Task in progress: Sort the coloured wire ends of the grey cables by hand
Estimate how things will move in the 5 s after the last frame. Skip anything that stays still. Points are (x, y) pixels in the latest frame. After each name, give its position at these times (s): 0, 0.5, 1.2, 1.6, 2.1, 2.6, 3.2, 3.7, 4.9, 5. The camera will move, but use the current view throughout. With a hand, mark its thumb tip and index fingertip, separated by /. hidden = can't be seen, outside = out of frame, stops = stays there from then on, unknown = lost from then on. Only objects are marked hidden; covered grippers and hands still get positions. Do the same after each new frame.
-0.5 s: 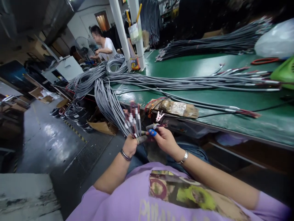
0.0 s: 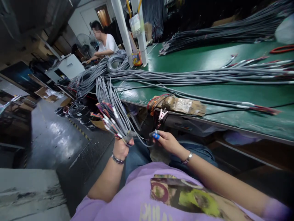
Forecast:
bunch of grey cables with coloured wire ends: (118, 128) (140, 122) (144, 123) (149, 124) (137, 120) (142, 122) (143, 124) (142, 123) stops
left hand: (132, 133)/(132, 136) (154, 130)/(155, 128) (159, 135)/(157, 134) (162, 139)/(160, 136) (153, 128)/(152, 133) (157, 131)/(154, 137) (157, 135)/(153, 137) (156, 133)/(154, 136) stops
right hand: (153, 135)/(153, 139) (152, 137)/(156, 146) (155, 133)/(156, 132) (156, 131)/(158, 136) (157, 134)/(160, 140) (154, 128)/(157, 132) (162, 121)/(163, 126) (153, 129)/(156, 132) (161, 121)/(162, 125) (158, 126)/(157, 129)

